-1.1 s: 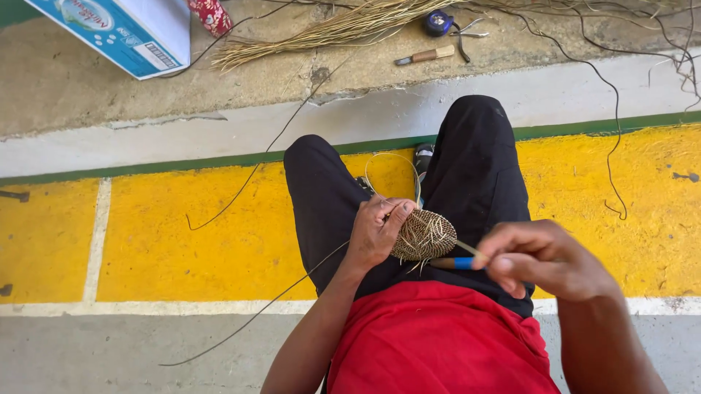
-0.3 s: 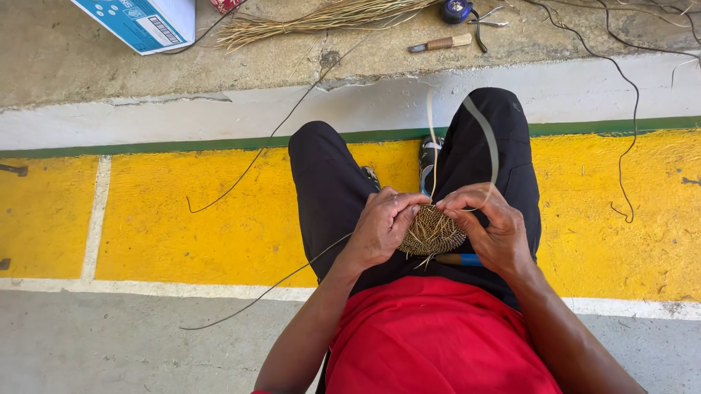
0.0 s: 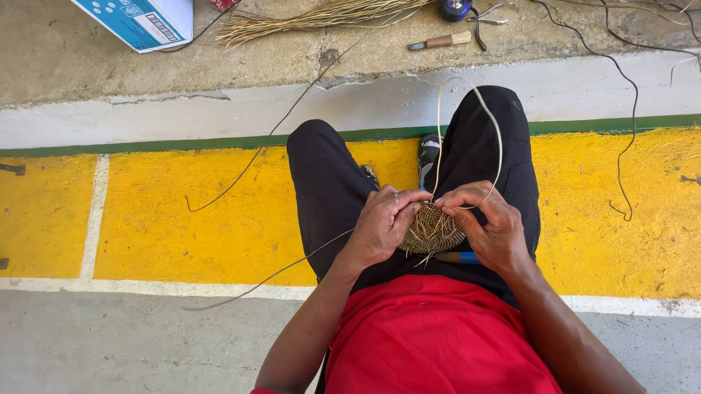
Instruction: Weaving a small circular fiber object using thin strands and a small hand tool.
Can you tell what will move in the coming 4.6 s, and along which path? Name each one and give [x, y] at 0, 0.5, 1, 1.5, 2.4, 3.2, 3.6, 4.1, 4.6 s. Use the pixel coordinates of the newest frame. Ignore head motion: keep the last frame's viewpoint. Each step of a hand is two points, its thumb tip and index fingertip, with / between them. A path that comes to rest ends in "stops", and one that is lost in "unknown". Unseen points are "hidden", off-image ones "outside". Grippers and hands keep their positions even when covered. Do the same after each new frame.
small round woven fiber piece: [429, 229] [425, 233] [422, 238] [426, 245] [424, 234] [437, 236] [442, 229] [439, 230] [436, 230]
thin pale weaving strand: [473, 90] [476, 119] [443, 216] [454, 245] [426, 169] [439, 175] [451, 150] [438, 183] [435, 187]
left hand: [418, 210]/[429, 196] [418, 213]/[431, 200] [419, 244]/[419, 223] [424, 243]/[424, 233] [414, 214]/[419, 209] [424, 215]/[437, 209] [425, 212]/[441, 203] [430, 206]/[441, 201] [427, 208]/[435, 202]
right hand: [446, 208]/[448, 204] [432, 220]/[435, 210] [438, 247]/[445, 232] [443, 240]/[443, 232] [449, 186]/[447, 187] [455, 196]/[449, 193] [465, 96]/[474, 116] [450, 148]/[463, 165] [439, 179]/[442, 182]

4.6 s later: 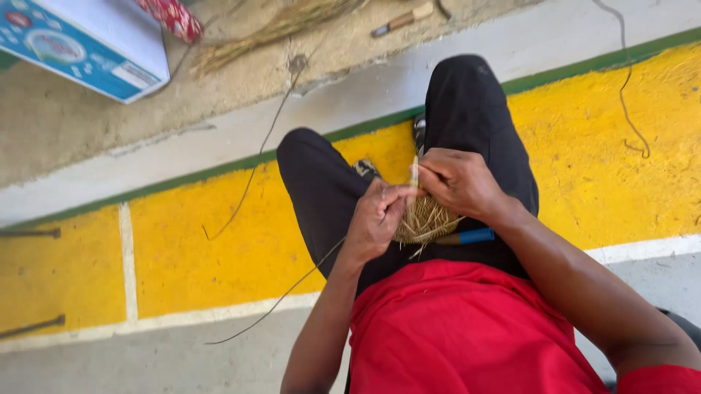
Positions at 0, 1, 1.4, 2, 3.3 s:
small round woven fiber piece: [425, 218] [423, 217] [420, 220] [423, 220] [407, 220]
thin pale weaving strand: [414, 175] [396, 148] [396, 143] [388, 152] [374, 137]
left hand: [411, 198]/[419, 190] [402, 193]/[417, 183] [400, 189]/[418, 185] [395, 186]/[413, 189] [361, 193]/[398, 189]
right hand: [415, 167]/[421, 169] [513, 159]/[436, 193] [474, 193]/[459, 189] [436, 201]/[432, 186] [419, 200]/[422, 191]

